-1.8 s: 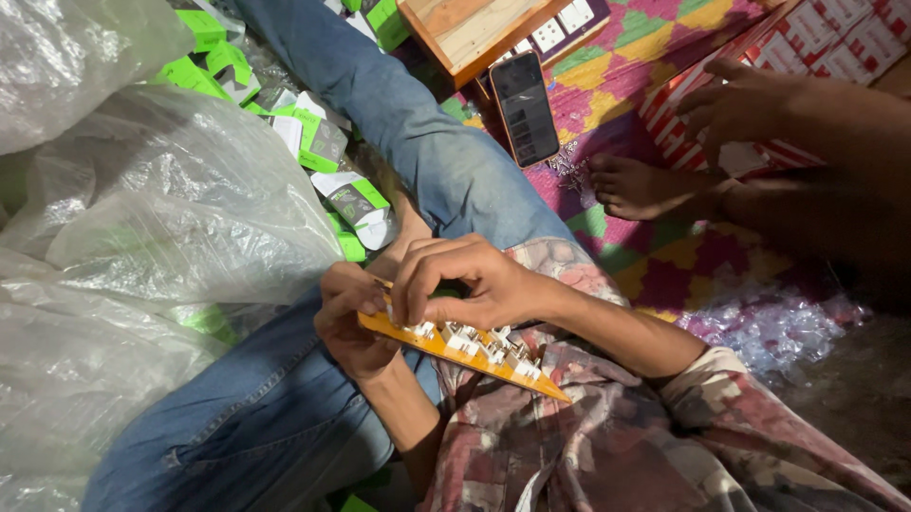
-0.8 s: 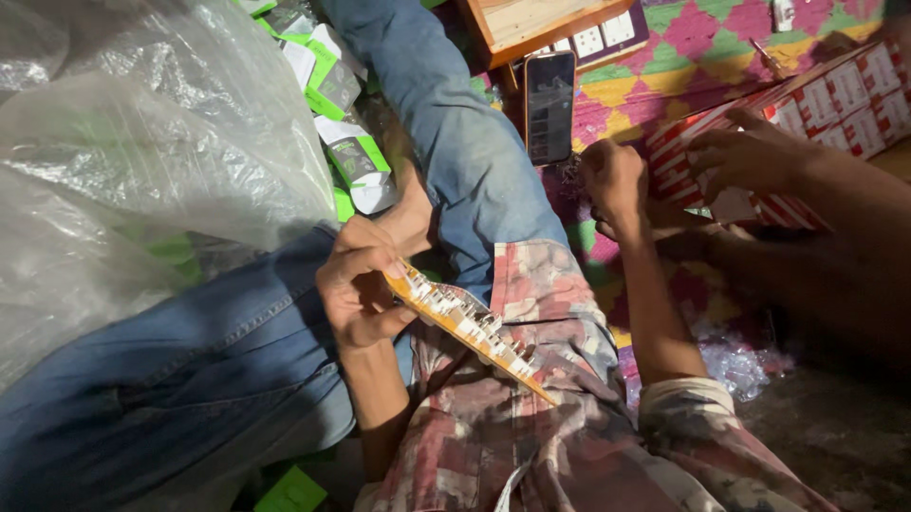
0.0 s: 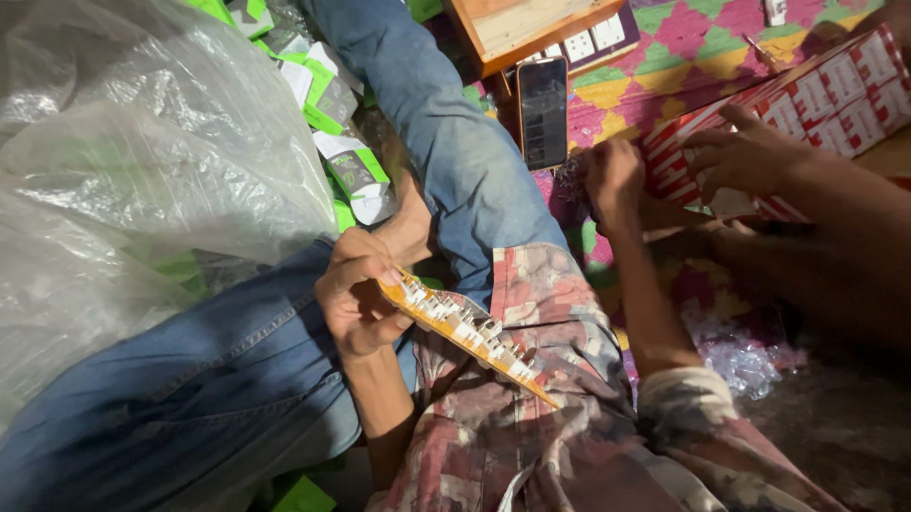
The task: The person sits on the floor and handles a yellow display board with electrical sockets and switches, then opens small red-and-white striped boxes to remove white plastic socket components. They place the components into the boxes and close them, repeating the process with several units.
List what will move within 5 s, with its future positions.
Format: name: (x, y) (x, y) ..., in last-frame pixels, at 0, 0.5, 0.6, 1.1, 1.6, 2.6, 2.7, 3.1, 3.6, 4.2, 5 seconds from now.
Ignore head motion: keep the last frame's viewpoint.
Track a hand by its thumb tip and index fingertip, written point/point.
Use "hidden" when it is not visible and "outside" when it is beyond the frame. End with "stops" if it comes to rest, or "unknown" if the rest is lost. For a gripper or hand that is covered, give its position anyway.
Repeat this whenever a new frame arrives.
yellow switchboard panel: (464, 331) (465, 331) (462, 332) (458, 345) (461, 342) (465, 343) (466, 344) (472, 349) stops
left hand: (408, 317)/(389, 267) (406, 319)/(390, 277) (403, 325)/(385, 279) (404, 334)/(383, 289) (405, 333)/(387, 288) (406, 333)/(388, 289) (407, 331)/(391, 289) (407, 334)/(391, 291) (407, 329)/(392, 285) (407, 332)/(394, 287) (414, 327)/(399, 283)
right hand: (591, 152)/(597, 150) (515, 217)/(516, 204) (475, 258)/(471, 244) (421, 311)/(409, 296) (424, 310)/(414, 300) (430, 323)/(424, 310) (428, 321)/(424, 308) (427, 327)/(424, 308) (417, 328)/(422, 305) (428, 317)/(421, 310) (413, 307)/(408, 294)

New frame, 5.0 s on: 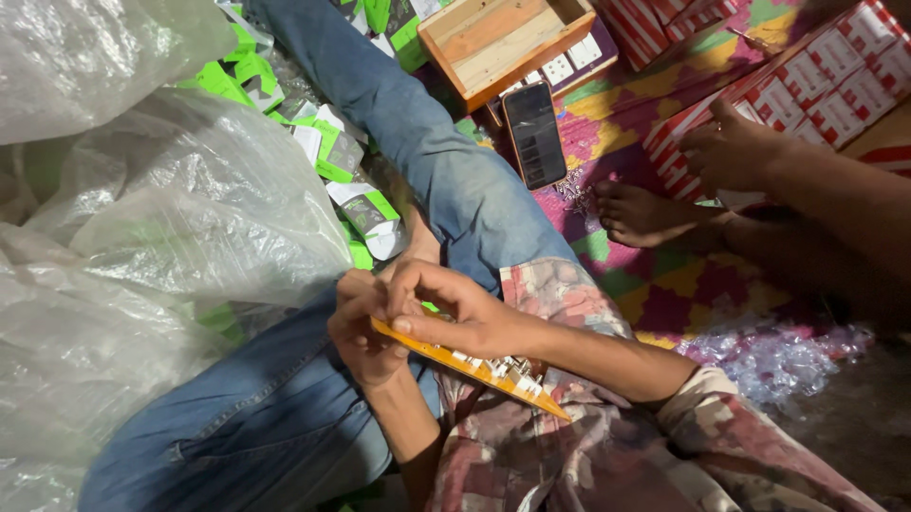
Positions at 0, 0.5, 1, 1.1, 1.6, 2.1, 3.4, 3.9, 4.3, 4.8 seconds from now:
yellow switchboard panel: (470, 366) (470, 367) (468, 367) (468, 367) (468, 366) (469, 361) (466, 345) (478, 270) (494, 180) (484, 17)
left hand: (409, 347)/(392, 307) (409, 347)/(390, 302) (410, 347)/(389, 303) (410, 349)/(392, 306) (413, 346)/(392, 301) (413, 345)/(391, 299) (408, 324)/(385, 289) (397, 257)/(373, 222) (368, 263)/(330, 251) (405, 251)/(395, 245)
right hand: (401, 328)/(397, 316) (404, 325)/(397, 316) (405, 328)/(398, 313) (412, 330)/(399, 316) (407, 329)/(401, 317) (411, 319)/(396, 311) (419, 293)/(396, 290) (483, 285)/(472, 254) (514, 194)/(508, 173) (479, 168)/(494, 129)

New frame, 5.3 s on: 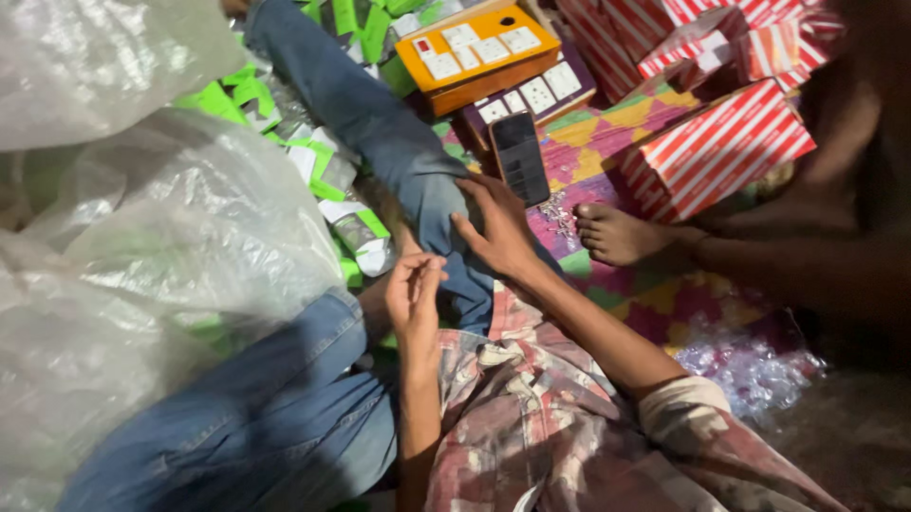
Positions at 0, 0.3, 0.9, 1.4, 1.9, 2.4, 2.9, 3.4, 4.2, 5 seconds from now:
small red-and-white striped box: hidden hidden hidden (640, 124) (392, 238) (426, 244) (436, 251) (424, 252) (447, 253) (447, 264)
left hand: (434, 264)/(434, 261) (432, 262)/(431, 259) (415, 263)/(414, 261) (398, 259)/(393, 261) (435, 260)/(365, 207) (454, 254)/(396, 226) (449, 258)/(406, 233) (435, 257)/(395, 231) (441, 260)/(437, 231) (456, 278)/(433, 233)
right hand: (457, 216)/(462, 179) (583, 105)/(597, 86) (623, 8)/outside (622, 44)/(591, 37) (421, 293)/(419, 198) (429, 230)/(420, 207) (443, 215)/(445, 222) (423, 268)/(421, 200) (462, 274)/(460, 209) (500, 254)/(476, 235)

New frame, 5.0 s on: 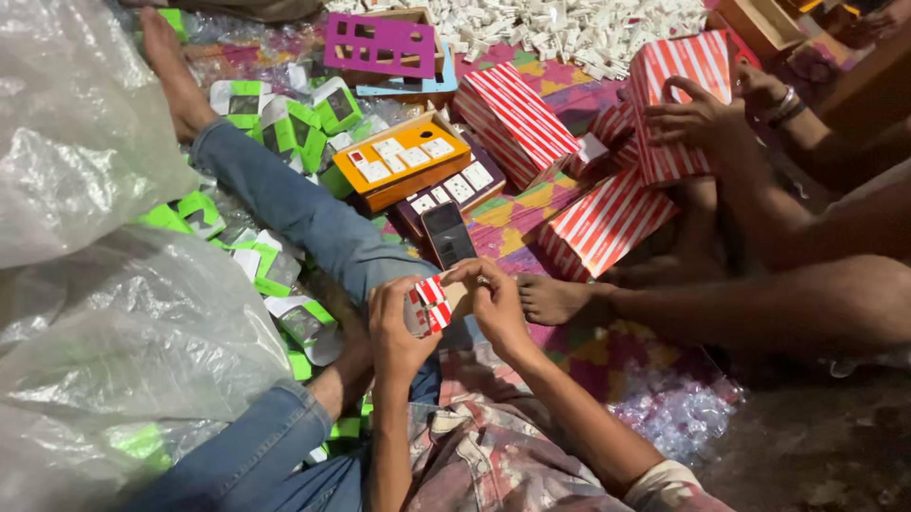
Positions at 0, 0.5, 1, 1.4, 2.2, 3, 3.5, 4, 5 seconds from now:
small red-and-white striped box: (431, 304) (446, 314) (450, 322) (397, 299) (379, 315) (396, 310) (400, 320) (403, 318) (406, 354)
white plastic socket: hidden hidden hidden hidden hidden (435, 313) (465, 296) (516, 276) (457, 292)
thin white wrapper: hidden hidden hidden hidden hidden (446, 307) (476, 291) (524, 273) (461, 288)
left hand: (441, 316)/(417, 274) (444, 311)/(431, 281) (432, 290)/(443, 282) (385, 279)/(396, 274) (367, 298)/(384, 289) (387, 282)/(396, 298) (382, 282)/(394, 303) (385, 281)/(399, 302) (424, 291)/(420, 269)
right hand: (478, 291)/(454, 276) (479, 290)/(455, 280) (503, 287)/(465, 276) (435, 322)/(408, 302) (426, 322)/(415, 303) (465, 286)/(460, 281) (484, 283)/(471, 268) (552, 244)/(513, 243) (465, 305)/(463, 270)

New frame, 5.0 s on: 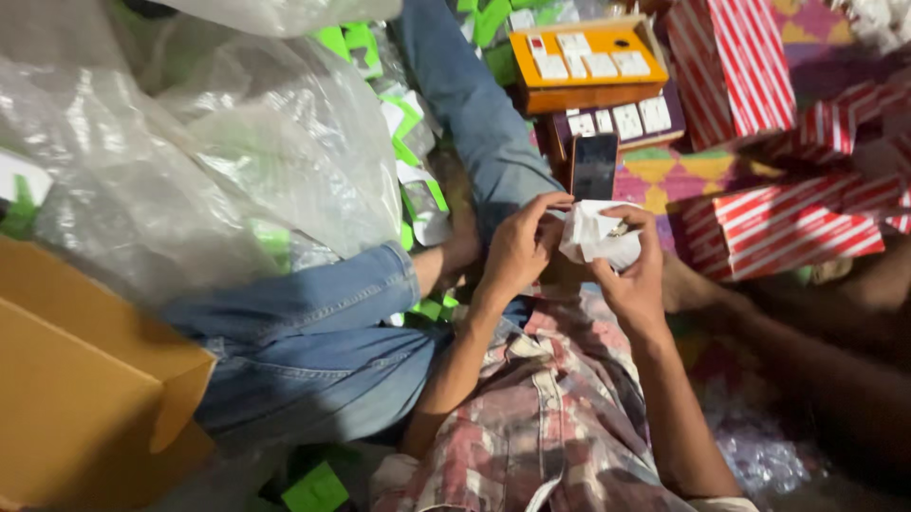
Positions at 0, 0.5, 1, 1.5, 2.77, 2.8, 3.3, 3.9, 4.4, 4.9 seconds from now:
small red-and-white striped box: (558, 273) (558, 273) (558, 273) (558, 273) (558, 273) (558, 273) (558, 273) (582, 276) (577, 267) (562, 256)
white plastic socket: (605, 235) (549, 213) (538, 223) (560, 231) (681, 183) (686, 175) (695, 158) stops
thin white wrapper: (598, 235) (546, 210) (529, 212) (540, 238) (545, 203) (545, 203) (526, 192) (597, 216) (598, 214) (552, 194)
left hand: (560, 221)/(564, 198) (528, 205)/(539, 200) (505, 198)/(512, 190) (521, 205)/(529, 202) (521, 195)/(522, 202) (520, 195)/(520, 202) (502, 198)/(504, 207) (570, 219)/(571, 217) (560, 223)/(562, 204) (524, 207)/(522, 192)
right hand: (593, 253)/(611, 218) (563, 223)/(554, 193) (554, 222)/(553, 199) (542, 251)/(573, 205) (674, 179)/(694, 169) (672, 182)/(701, 168) (552, 283)/(555, 261) (603, 242)/(589, 232) (587, 244)/(566, 244) (573, 289)/(564, 266)

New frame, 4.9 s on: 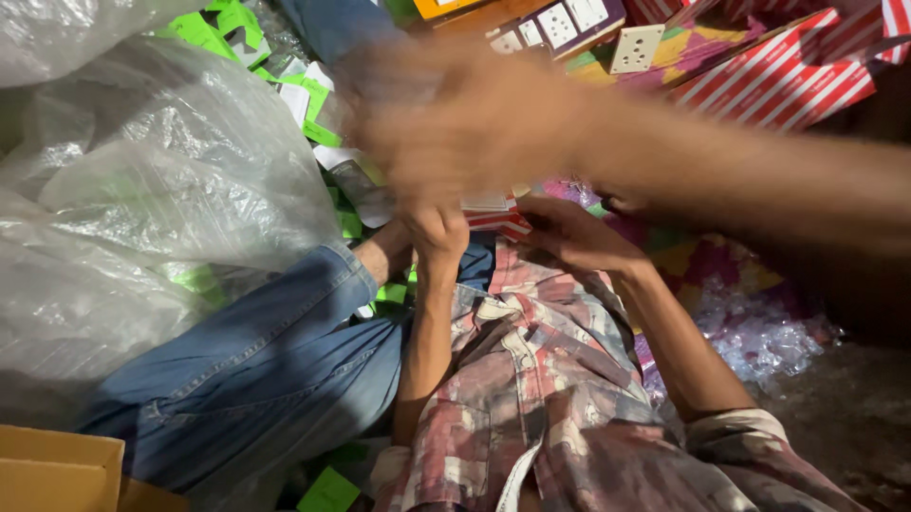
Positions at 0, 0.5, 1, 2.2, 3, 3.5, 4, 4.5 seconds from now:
small red-and-white striped box: (491, 218) (479, 204) (479, 204) (451, 205) (474, 203) (495, 192) (423, 56) hidden
thin white wrapper: (468, 148) (424, 139) (476, 158) (502, 182) (505, 176) hidden hidden hidden
left hand: (439, 174)/(435, 156) (406, 164)/(399, 146) (430, 161)/(425, 159) (398, 181)/(410, 185) (433, 184)/(429, 192) (438, 170)/(438, 151) (414, 170)/(433, 176) (442, 158)/(459, 162)
right hand: (523, 241)/(509, 218) (571, 194)/(569, 183) (564, 172)/(568, 135) (494, 216)/(498, 203) (501, 200)/(499, 190) (540, 181)/(530, 169) (473, 218)/(468, 185) (448, 346)/(423, 320)

